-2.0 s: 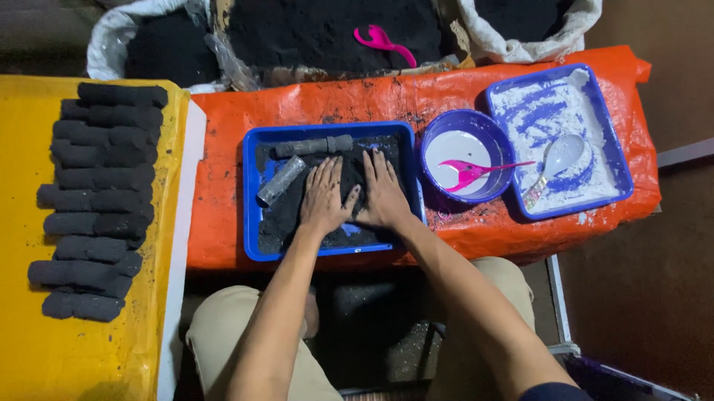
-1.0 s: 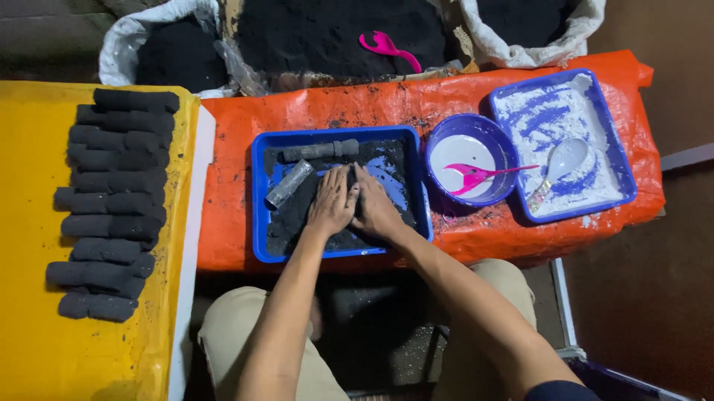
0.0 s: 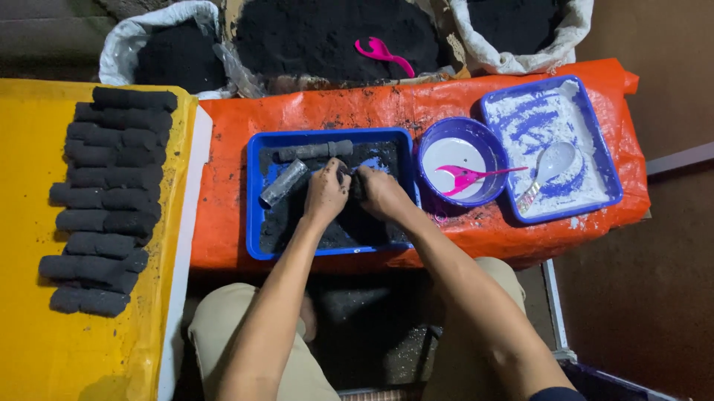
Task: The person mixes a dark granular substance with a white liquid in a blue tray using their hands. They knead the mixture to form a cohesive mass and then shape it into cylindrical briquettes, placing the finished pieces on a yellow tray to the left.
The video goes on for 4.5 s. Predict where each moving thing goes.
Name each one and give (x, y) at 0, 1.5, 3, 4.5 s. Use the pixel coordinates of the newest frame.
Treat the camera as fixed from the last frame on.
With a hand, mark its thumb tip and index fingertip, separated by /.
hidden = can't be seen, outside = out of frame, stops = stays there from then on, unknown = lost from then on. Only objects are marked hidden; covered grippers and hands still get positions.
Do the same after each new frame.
left hand: (343, 176)/(344, 172) (338, 157)/(346, 161) (363, 220)/(362, 183) (338, 195)/(338, 176)
right hand: (363, 204)/(359, 179) (362, 194)/(356, 170) (375, 218)/(376, 181) (366, 202)/(363, 183)

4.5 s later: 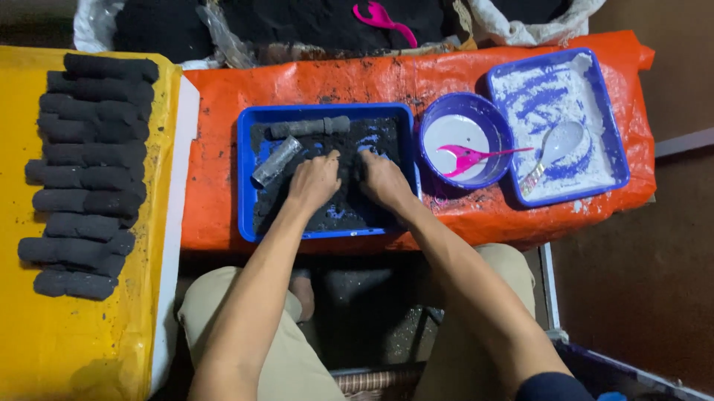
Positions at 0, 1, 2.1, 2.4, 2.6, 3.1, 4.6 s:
black charcoal mixture: (348, 184) (349, 175) (352, 179) (352, 178) (354, 178) (361, 178) (347, 188)
left hand: (335, 177)/(335, 157) (339, 152)/(343, 135) (343, 178)/(342, 162) (339, 162)/(334, 168) (346, 162)/(342, 158) (349, 153)/(344, 156) (424, 138)/(420, 143)
right hand: (365, 184)/(362, 164) (374, 166)/(359, 129) (367, 177)/(360, 164) (366, 166)/(368, 166) (361, 162)/(365, 158) (387, 163)/(376, 144) (511, 174)/(505, 150)

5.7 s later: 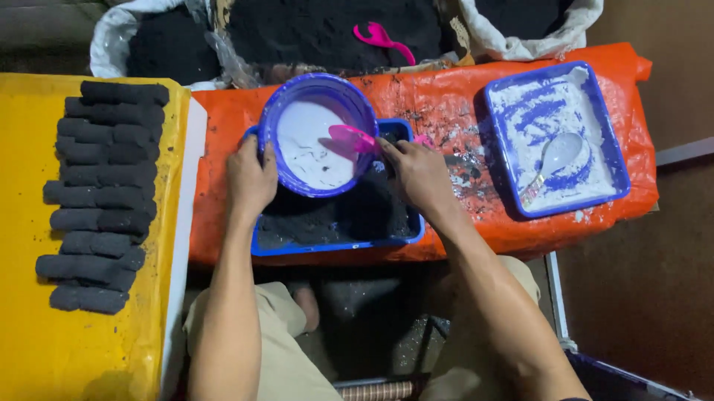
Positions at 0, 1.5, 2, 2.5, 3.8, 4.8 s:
round purple bowl: (318, 135) (363, 118) (460, 146) (461, 152) stops
pink plastic spoon: (368, 141) (396, 148) (484, 167) stops
short metal mold tube: (280, 176) (280, 176) (280, 176) (280, 176) (280, 176) (287, 151)
black charcoal mixture: (340, 214) (340, 214) (340, 214) (340, 214) (324, 190) (317, 187)
left hand: (267, 142)/(265, 154) (312, 125)/(311, 132) (419, 151)/(418, 158) (421, 151)/(402, 167) (310, 157)/(313, 192) (349, 200)/(323, 182)
right hand: (394, 165)/(380, 145) (418, 160)/(411, 142) (504, 178)/(500, 165) (487, 173)/(494, 155) (337, 178)/(344, 173) (317, 151)/(308, 147)

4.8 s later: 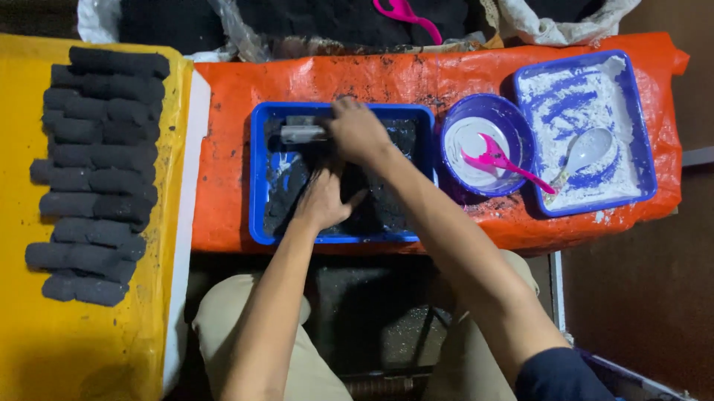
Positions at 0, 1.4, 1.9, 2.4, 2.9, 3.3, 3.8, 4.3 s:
short metal mold tube: (303, 134) (373, 93) (382, 96) stops
dark gray plunger rod: (316, 121) (384, 78) (400, 84) stops
black charcoal mixture: (351, 184) (369, 174) (368, 182) (372, 186) (380, 186) (373, 190) (382, 191) (368, 188)
left hand: (374, 193)/(344, 171) (366, 188)/(347, 147) (365, 174)/(357, 154) (359, 168)/(349, 171) (359, 189)/(348, 155) (366, 192)/(362, 167) (360, 172)/(352, 168) (350, 177)/(356, 154)
right hand: (336, 136)/(326, 130) (400, 106)/(393, 73) (358, 202)/(357, 143) (376, 172)/(374, 160) (364, 211)/(370, 150) (365, 200)/(362, 165) (380, 191)/(390, 157) (372, 181)/(366, 165)

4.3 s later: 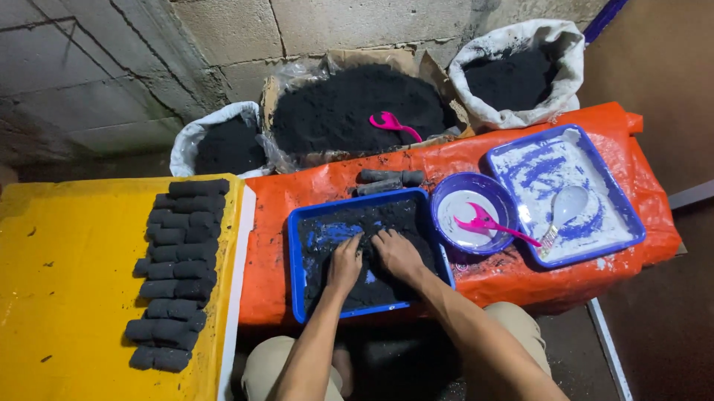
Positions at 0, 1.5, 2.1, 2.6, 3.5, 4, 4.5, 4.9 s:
left hand: (359, 250)/(362, 232) (378, 283)/(348, 240) (363, 254)/(356, 228) (376, 243)/(365, 220) (365, 261)/(366, 252) (362, 253)/(365, 245) (357, 243)/(338, 229) (368, 247)/(365, 238)
right hand: (381, 253)/(375, 240) (391, 293)/(391, 230) (376, 248)/(373, 239) (375, 265)/(371, 212) (395, 297)/(396, 235) (378, 256)/(374, 245) (377, 269)/(384, 215) (375, 261)/(372, 241)

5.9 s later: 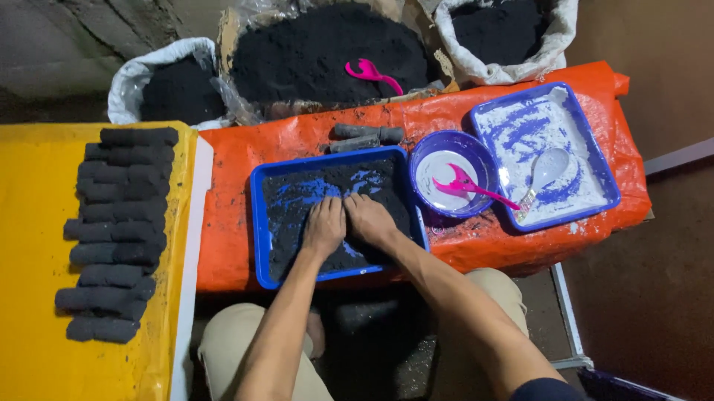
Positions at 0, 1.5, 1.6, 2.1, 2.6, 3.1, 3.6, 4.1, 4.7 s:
left hand: (343, 209)/(339, 207) (338, 212)/(335, 208) (334, 210)/(334, 203) (356, 222)/(343, 187) (355, 208)/(332, 180) (352, 206)/(346, 207) (344, 204)/(345, 200) (338, 233)/(306, 205) (347, 252)/(332, 205)
right hand: (353, 220)/(349, 206) (364, 215)/(361, 206) (368, 215)/(362, 201) (370, 206)/(373, 193) (360, 250)/(373, 180) (352, 232)/(350, 206) (364, 225)/(362, 204) (382, 252)/(375, 194) (351, 239)/(353, 191)

